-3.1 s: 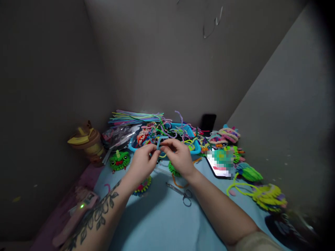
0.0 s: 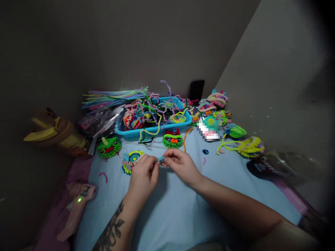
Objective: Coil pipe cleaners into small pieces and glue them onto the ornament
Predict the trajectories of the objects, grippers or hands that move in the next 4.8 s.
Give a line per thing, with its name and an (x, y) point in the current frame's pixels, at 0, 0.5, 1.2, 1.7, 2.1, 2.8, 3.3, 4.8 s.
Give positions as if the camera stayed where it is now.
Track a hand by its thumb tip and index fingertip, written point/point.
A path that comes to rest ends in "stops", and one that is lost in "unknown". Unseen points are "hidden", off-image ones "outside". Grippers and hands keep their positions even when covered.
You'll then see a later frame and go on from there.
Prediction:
light blue pipe cleaner: (161, 160) (164, 160) (164, 159) (164, 160) (160, 155) (167, 164) (172, 168) (166, 161)
left hand: (158, 162)/(159, 167) (163, 164)/(164, 170) (164, 165)/(164, 166) (164, 164)/(166, 164) (162, 159)/(160, 168) (167, 167)/(162, 174) (166, 169)/(162, 175) (164, 166)/(163, 173)
right hand: (163, 158)/(164, 157) (165, 158)/(167, 158) (165, 155)/(168, 157) (164, 157)/(168, 158) (169, 153)/(166, 151) (167, 163)/(165, 160) (165, 168)/(162, 165) (166, 159)/(167, 161)

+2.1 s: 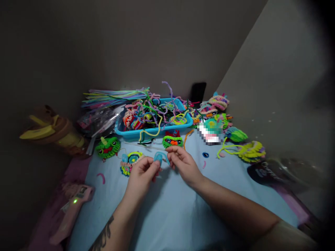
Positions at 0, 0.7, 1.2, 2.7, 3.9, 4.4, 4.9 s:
light blue pipe cleaner: (159, 158) (166, 167) (171, 171) (166, 164) (164, 164) (164, 166) (165, 168)
left hand: (161, 161)/(159, 171) (167, 169)/(161, 177) (166, 172)/(161, 177) (163, 168)/(162, 175) (162, 166)/(161, 174) (161, 169)/(160, 176) (161, 168)/(160, 177)
right hand: (169, 155)/(166, 153) (167, 165)/(165, 162) (165, 171)/(161, 167) (166, 161)/(167, 163) (165, 160)/(165, 161) (165, 163)/(164, 164) (164, 168)/(166, 165)

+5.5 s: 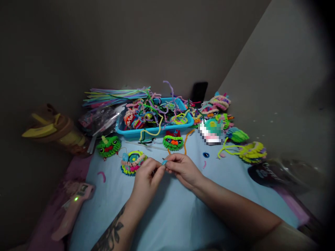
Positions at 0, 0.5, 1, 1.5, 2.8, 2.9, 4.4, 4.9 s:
left hand: (163, 166)/(163, 175) (163, 166)/(165, 162) (161, 167)/(164, 170) (163, 171)/(166, 176) (161, 165)/(161, 169) (159, 163)/(159, 168) (165, 167)/(161, 172) (165, 167)/(160, 173)

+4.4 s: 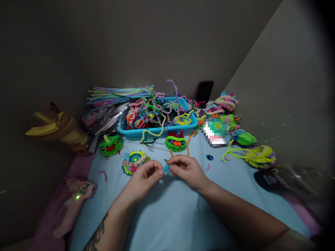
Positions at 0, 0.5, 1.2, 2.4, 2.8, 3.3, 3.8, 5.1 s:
left hand: (167, 170)/(162, 174) (167, 169)/(162, 175) (162, 165)/(159, 172) (163, 167)/(163, 171) (162, 167)/(164, 171) (163, 168)/(163, 173) (163, 168)/(163, 170) (166, 176)/(164, 177)
right hand: (168, 167)/(167, 165) (168, 168)/(167, 165) (169, 167)/(169, 161) (170, 168)/(171, 160) (169, 167)/(171, 162) (168, 169)/(172, 161) (170, 165)/(172, 161) (169, 173)/(168, 158)

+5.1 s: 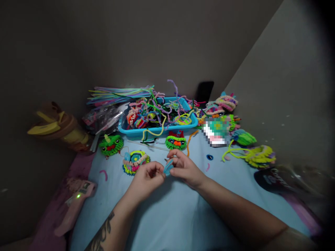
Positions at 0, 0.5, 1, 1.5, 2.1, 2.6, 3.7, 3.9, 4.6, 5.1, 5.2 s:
left hand: (166, 176)/(164, 177) (169, 172)/(165, 173) (162, 165)/(159, 171) (166, 168)/(163, 173) (164, 167)/(162, 173) (166, 169)/(163, 175) (165, 172)/(164, 177) (164, 171)/(163, 176) (165, 169)/(163, 174) stops
right hand: (169, 173)/(169, 158) (169, 169)/(173, 160) (169, 165)/(168, 164) (170, 165)/(175, 168) (169, 163)/(171, 164) (169, 163)/(173, 169) (170, 169)/(168, 171) (170, 174)/(166, 170) (167, 174)/(166, 170) (168, 170)/(167, 166) (168, 170)/(166, 164)

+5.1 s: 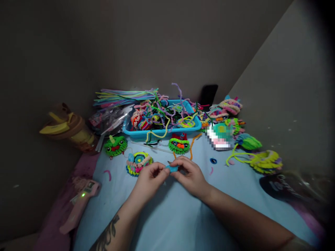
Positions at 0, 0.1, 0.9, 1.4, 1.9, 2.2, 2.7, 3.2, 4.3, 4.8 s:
light blue pipe cleaner: (172, 168) (172, 168) (170, 166) (169, 167) (170, 164) (170, 163) (179, 158) (184, 169) (178, 158) (180, 157)
left hand: (169, 170)/(168, 174) (168, 169)/(167, 174) (168, 169)/(166, 164) (169, 170)/(165, 167) (168, 170)/(166, 165) (168, 165)/(164, 160) (184, 161)/(177, 153) (181, 169)/(183, 167) (175, 162)/(172, 160) (182, 165)/(178, 167)
right hand: (171, 172)/(170, 168) (171, 172)/(170, 166) (174, 165)/(175, 164) (173, 169)/(173, 162) (170, 168)/(172, 167) (172, 167)/(175, 167) (181, 162)/(184, 162) (181, 172)/(180, 172) (186, 162)/(183, 155) (183, 163)/(186, 167)

